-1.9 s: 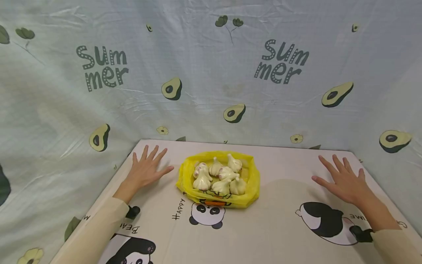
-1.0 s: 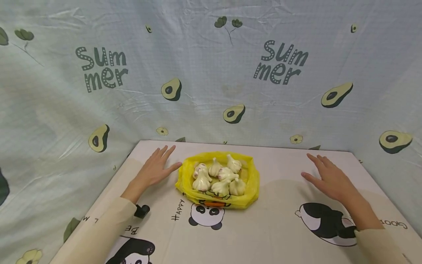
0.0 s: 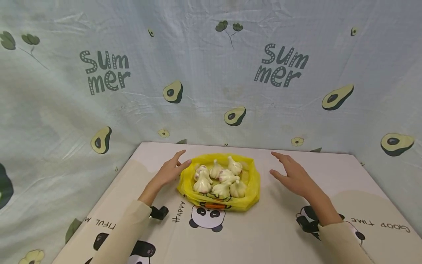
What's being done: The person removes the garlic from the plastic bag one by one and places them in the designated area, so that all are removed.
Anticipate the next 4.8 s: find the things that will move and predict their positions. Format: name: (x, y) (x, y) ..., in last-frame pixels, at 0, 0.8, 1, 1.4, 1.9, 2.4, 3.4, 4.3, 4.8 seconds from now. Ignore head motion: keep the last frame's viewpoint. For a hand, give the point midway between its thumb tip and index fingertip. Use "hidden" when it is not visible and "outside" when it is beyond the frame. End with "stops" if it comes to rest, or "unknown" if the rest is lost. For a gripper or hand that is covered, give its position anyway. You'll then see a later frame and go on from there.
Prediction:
white garlic bulb: (238, 189) (238, 189) (238, 189) (238, 189) (236, 189) (236, 189) (237, 188) (248, 174) (258, 167)
left hand: (185, 156) (188, 162) (188, 162) (187, 162) (189, 167) (190, 169) stops
right hand: (268, 162) (245, 168) (241, 172) (235, 178) (232, 183) (231, 187) (233, 187) (241, 175) (252, 168)

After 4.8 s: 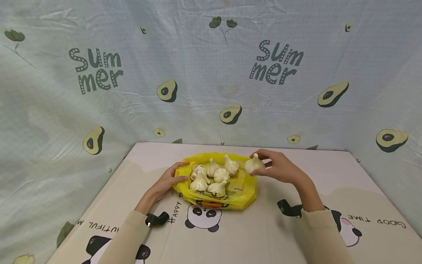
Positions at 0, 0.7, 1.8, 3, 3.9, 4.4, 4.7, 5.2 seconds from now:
white garlic bulb: (255, 166) (262, 161) (272, 158) (276, 155) (275, 158) (274, 159) stops
right hand: (248, 167) (255, 160) (266, 157) (270, 154) (270, 156) stops

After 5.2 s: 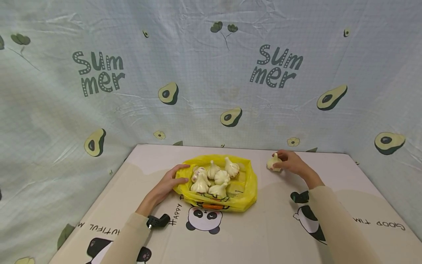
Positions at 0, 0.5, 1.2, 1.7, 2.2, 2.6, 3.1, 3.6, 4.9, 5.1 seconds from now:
right hand: (270, 161) (270, 159) (271, 160) (273, 158) (269, 150) (253, 150) (232, 156) (226, 161) (223, 168) (223, 169)

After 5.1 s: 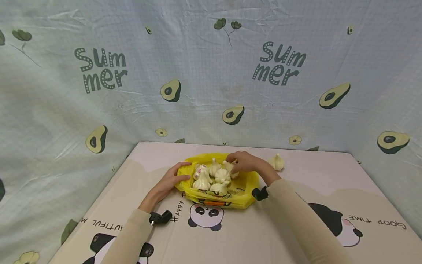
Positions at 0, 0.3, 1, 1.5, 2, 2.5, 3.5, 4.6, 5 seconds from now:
white garlic bulb: (231, 169) (230, 169) (233, 166) (238, 160) (248, 161) (258, 162) (270, 161) (287, 156) (291, 154)
right hand: (225, 167) (225, 168) (229, 165) (233, 160) (242, 161) (252, 163) (266, 160) (283, 154) (288, 153)

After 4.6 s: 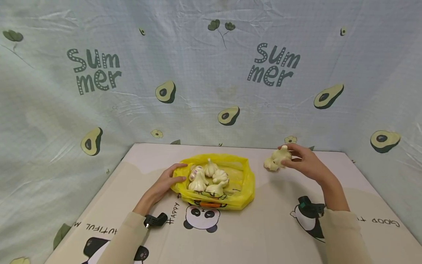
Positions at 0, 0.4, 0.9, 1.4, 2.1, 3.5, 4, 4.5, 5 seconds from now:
white garlic bulb: (282, 157) (286, 155) (289, 155) (292, 156) (295, 158) (295, 164) stops
right hand: (278, 155) (283, 153) (286, 154) (287, 153) (290, 155) (291, 163) stops

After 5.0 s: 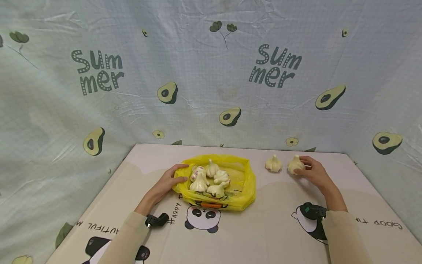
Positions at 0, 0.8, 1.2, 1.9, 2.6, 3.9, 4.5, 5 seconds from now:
right hand: (292, 164) (293, 164) (292, 164) (294, 164) (294, 164) (295, 162) (294, 150) (284, 147)

